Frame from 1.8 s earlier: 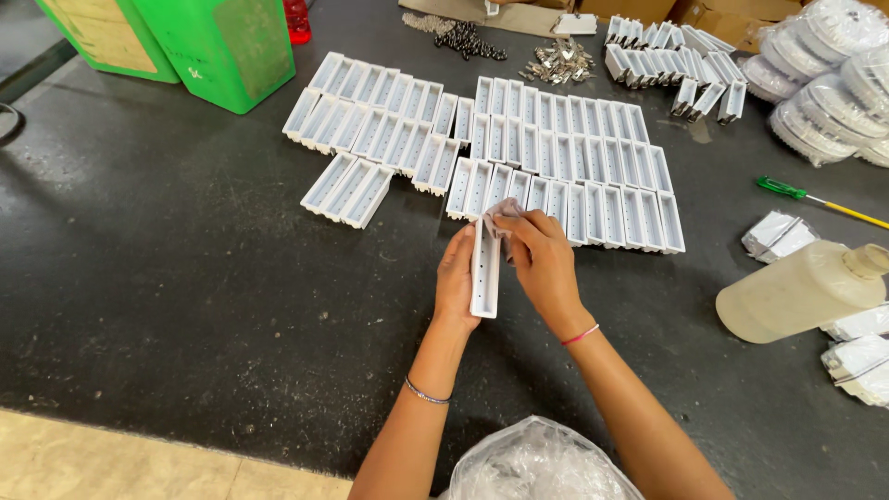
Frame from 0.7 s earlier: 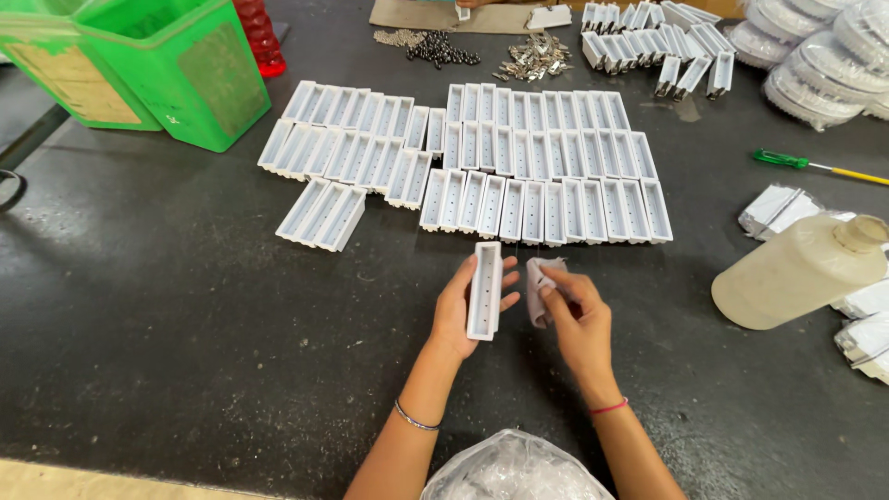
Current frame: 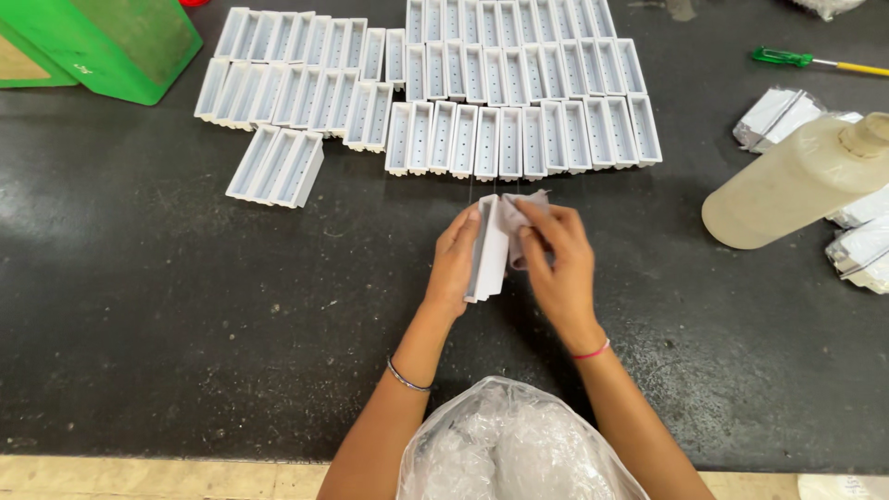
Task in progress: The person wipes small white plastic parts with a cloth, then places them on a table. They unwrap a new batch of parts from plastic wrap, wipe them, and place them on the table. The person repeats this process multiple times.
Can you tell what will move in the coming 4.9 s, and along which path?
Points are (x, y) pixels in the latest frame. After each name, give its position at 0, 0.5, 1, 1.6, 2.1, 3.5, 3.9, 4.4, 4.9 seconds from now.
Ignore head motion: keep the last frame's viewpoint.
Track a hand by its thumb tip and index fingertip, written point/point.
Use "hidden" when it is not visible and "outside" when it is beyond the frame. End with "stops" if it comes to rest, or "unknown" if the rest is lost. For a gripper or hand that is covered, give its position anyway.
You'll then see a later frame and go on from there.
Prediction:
white rectangular plastic housing: (486, 250) (475, 245) (476, 245) (442, 230) (421, 220) (482, 279) (478, 289) (477, 266) (453, 230)
mauve wiping cloth: (522, 225) (500, 229) (499, 234) (458, 272) (489, 258) (532, 240) (546, 242) (550, 239) (543, 235)
left hand: (473, 215)/(492, 205) (460, 208)/(481, 202) (464, 209)/(483, 201) (412, 199)/(433, 186) (389, 193)/(415, 176) (491, 232)/(508, 247) (494, 255)/(494, 269) (477, 222)/(513, 236) (438, 207)/(463, 205)
right hand: (526, 230)/(523, 204) (492, 257)/(489, 233) (493, 258)/(491, 240) (463, 299)/(451, 281) (490, 267)/(482, 247) (534, 248)/(526, 231) (543, 248)/(536, 229) (547, 236)/(544, 220) (542, 233)/(540, 215)

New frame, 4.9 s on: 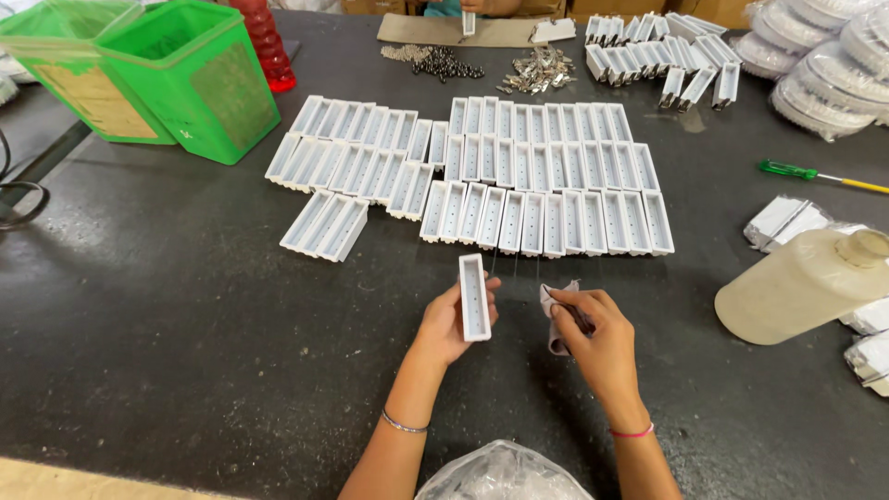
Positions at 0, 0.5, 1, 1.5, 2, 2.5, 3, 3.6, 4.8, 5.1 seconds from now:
white rectangular plastic housing: (474, 297) (477, 306) (513, 331) (511, 321) (510, 320) (506, 324) (502, 318) (495, 325) (465, 333) (465, 333)
mauve wiping cloth: (558, 311) (557, 310) (525, 310) (517, 375) (519, 345) (510, 294) (527, 404) (581, 307) (575, 321) (584, 316)
left hand: (462, 275)/(485, 275) (464, 269)/(482, 265) (496, 284)/(520, 279) (489, 283)/(517, 281) (487, 282)/(516, 280) (483, 280)/(511, 275) (474, 277)/(509, 269) (463, 271)/(502, 270) (424, 258)/(445, 262) (447, 276)/(413, 254)
right hand: (557, 309)/(556, 292) (561, 304)/(562, 288) (524, 311)/(531, 284) (512, 368)/(515, 342) (510, 343)/(511, 319) (506, 301)/(508, 280) (524, 410)/(519, 385) (587, 301)/(587, 285) (582, 313)/(584, 296) (591, 306)/(594, 288)

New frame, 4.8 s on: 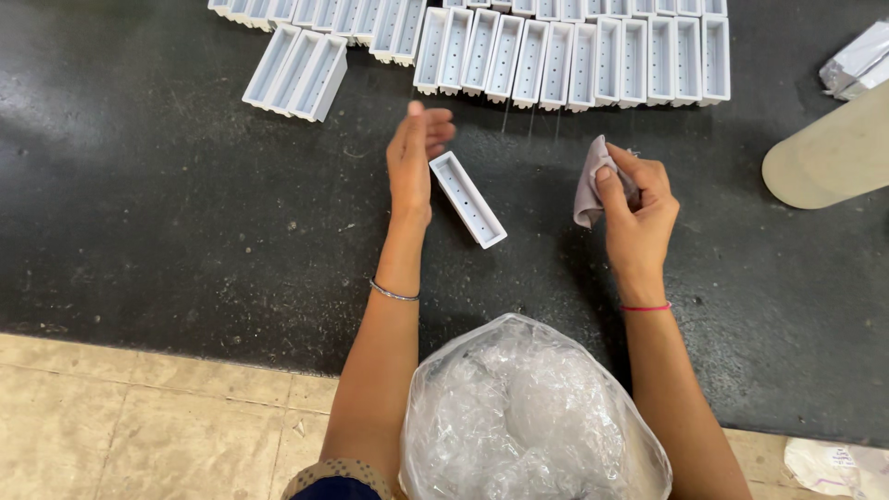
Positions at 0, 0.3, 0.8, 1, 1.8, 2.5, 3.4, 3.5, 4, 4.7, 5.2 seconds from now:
white rectangular plastic housing: (468, 200) (468, 200) (464, 190) (416, 159) (346, 67) (341, 66) (334, 80) stops
mauve wiping cloth: (594, 182) (606, 176) (616, 173) (618, 170) (608, 172) (604, 172) (593, 178) (587, 179) (614, 172) (744, 111) (749, 128)
left hand: (419, 109)/(445, 116) (447, 133)/(405, 104) (486, 212)/(448, 137) (425, 183)/(400, 135) (347, 84)/(344, 79) (340, 73)/(337, 67) (328, 103)/(299, 96) (344, 109)/(321, 94) (483, 152)/(473, 128) (485, 153)/(478, 131) (486, 157)/(482, 140)
right hand: (605, 172)/(609, 152) (616, 163)/(623, 142) (629, 161)/(635, 140) (630, 159)/(636, 136) (620, 159)/(625, 137) (615, 162)/(621, 139) (609, 170)/(619, 152) (601, 173)/(611, 150) (624, 163)/(635, 142) (723, 127)/(753, 108) (882, 190)/outside

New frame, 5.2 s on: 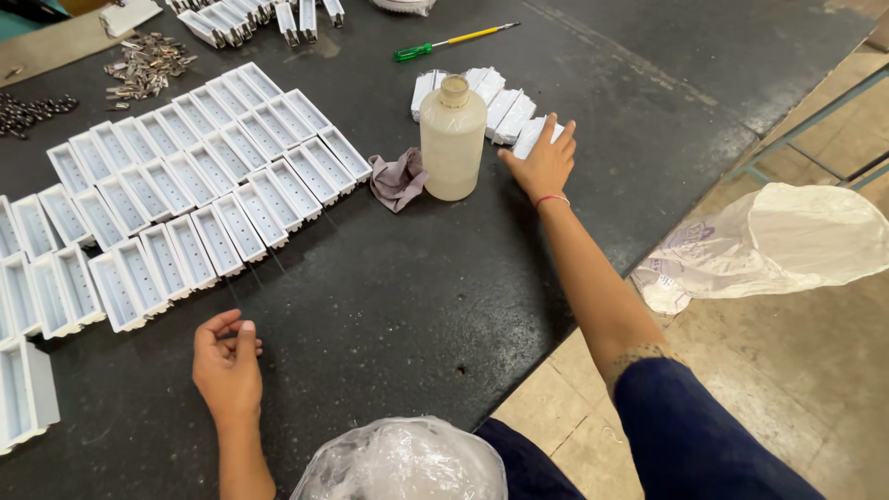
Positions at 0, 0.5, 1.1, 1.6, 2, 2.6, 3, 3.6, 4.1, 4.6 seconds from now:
white rectangular plastic housing: (531, 137) (549, 174) (259, 330) (270, 325) (284, 318) (292, 311) (256, 333) (263, 326) (266, 331) (256, 350)
white rectangular plastic housing: (556, 142) (555, 188) (272, 336) (287, 334) (300, 327) (309, 318) (277, 304) (291, 307) (298, 311) (287, 336)
clear plastic wrap: (540, 139) (551, 178) (267, 328) (282, 326) (295, 319) (301, 311) (267, 317) (278, 314) (285, 320) (273, 339)
left hand: (249, 324)/(236, 314) (256, 319)/(244, 309) (234, 314)/(210, 293) (270, 337)/(262, 329) (282, 335)/(274, 327) (281, 323)/(269, 319) (245, 312)/(236, 303) (290, 320)/(266, 293) (293, 326)/(276, 300) (277, 327)/(265, 321)
right hand: (503, 153)/(557, 113) (546, 189)/(563, 168) (308, 320)/(288, 300) (299, 337)/(293, 303) (301, 333)/(302, 297) (306, 325)/(304, 293) (290, 355)/(264, 291) (305, 292)/(296, 253) (314, 285)/(315, 284) (295, 313)/(297, 306)

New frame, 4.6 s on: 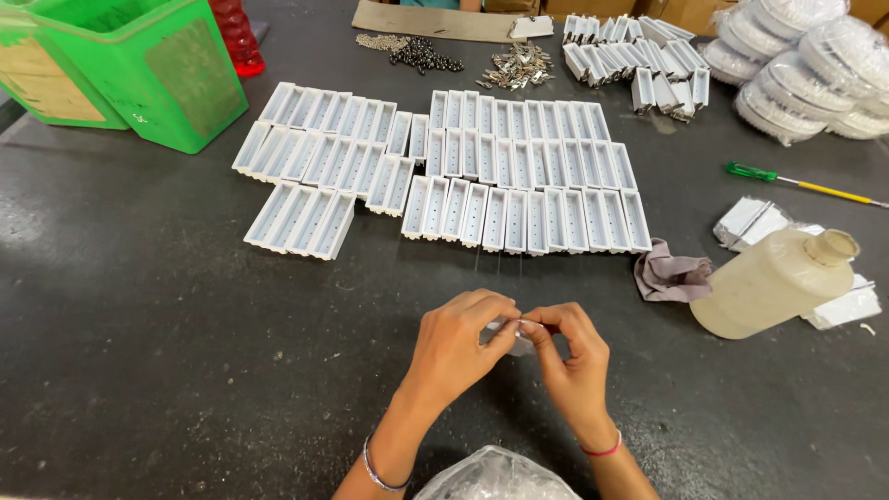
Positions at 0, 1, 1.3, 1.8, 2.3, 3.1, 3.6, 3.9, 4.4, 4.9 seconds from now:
white rectangular plastic housing: (500, 335) (478, 330) (495, 319) (512, 307) (496, 319) (487, 307) (519, 312) (550, 309) (521, 319) (518, 329)
white rectangular plastic housing: (521, 340) (494, 352) (520, 335) (530, 327) (524, 330) (516, 311) (535, 325) (564, 329) (546, 335) (544, 344)
clear plastic wrap: (511, 335) (484, 334) (495, 317) (523, 322) (510, 330) (502, 336) (512, 349) (475, 318) (460, 289) (464, 278)
left hand: (513, 326)/(509, 314) (449, 274)/(453, 267) (418, 271)/(423, 264) (427, 285)/(435, 276) (506, 342)/(499, 281) (506, 335)/(499, 292) (507, 352)/(500, 311) (458, 308)/(468, 298) (445, 275)/(441, 276) (451, 270)/(456, 277)
right hand: (527, 323)/(532, 320) (505, 342)/(506, 346) (550, 316)/(547, 317) (571, 301)/(564, 304) (552, 306)/(545, 309) (526, 329)/(532, 325) (531, 309)/(540, 286) (580, 297)/(573, 291) (544, 296)/(550, 291) (562, 323)/(573, 280)

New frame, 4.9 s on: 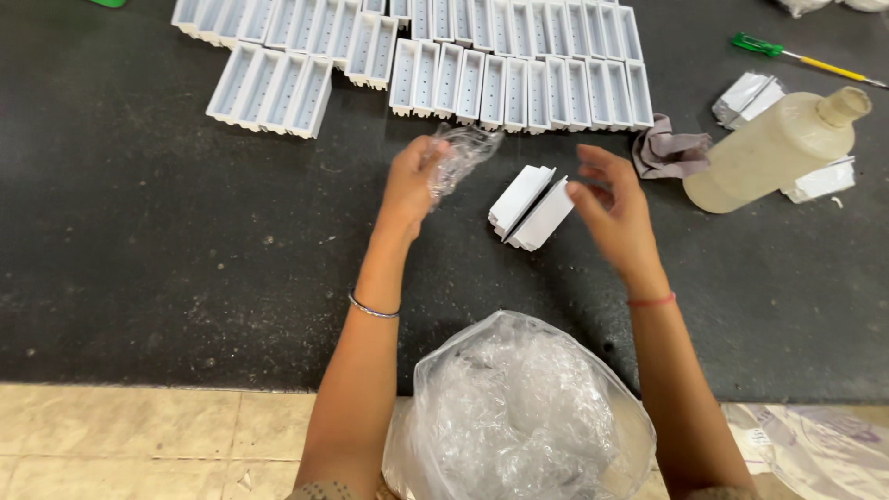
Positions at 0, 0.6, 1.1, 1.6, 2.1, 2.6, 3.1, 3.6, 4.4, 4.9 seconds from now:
white rectangular plastic housing: (520, 200) (520, 200) (520, 200) (520, 200) (520, 200) (520, 200) (520, 200) (520, 200) (518, 198) (496, 192)
clear plastic wrap: (461, 156) (571, 211) hidden hidden hidden hidden hidden hidden hidden hidden
clear plastic bag of wrappers: (525, 414) (525, 414) (509, 415) (529, 431) (521, 441) (517, 451) (508, 440) (522, 436) (503, 416) (503, 416)
left hand: (447, 146)/(451, 156) (525, 312)/(511, 223) (455, 337)/(447, 332) (516, 376)/(519, 344) (491, 392)/(497, 372) (488, 393)/(499, 376) (491, 378)/(504, 361) (501, 488)/(508, 469) (515, 198)/(505, 163) (497, 209)/(487, 166)
right hand: (564, 196)/(578, 152) (596, 217)/(585, 205) (503, 460)/(473, 402) (479, 488)/(475, 454) (487, 478)/(479, 450) (528, 489)/(497, 425) (423, 471)/(424, 458) outside (545, 195)/(565, 172) (541, 201)/(569, 170)

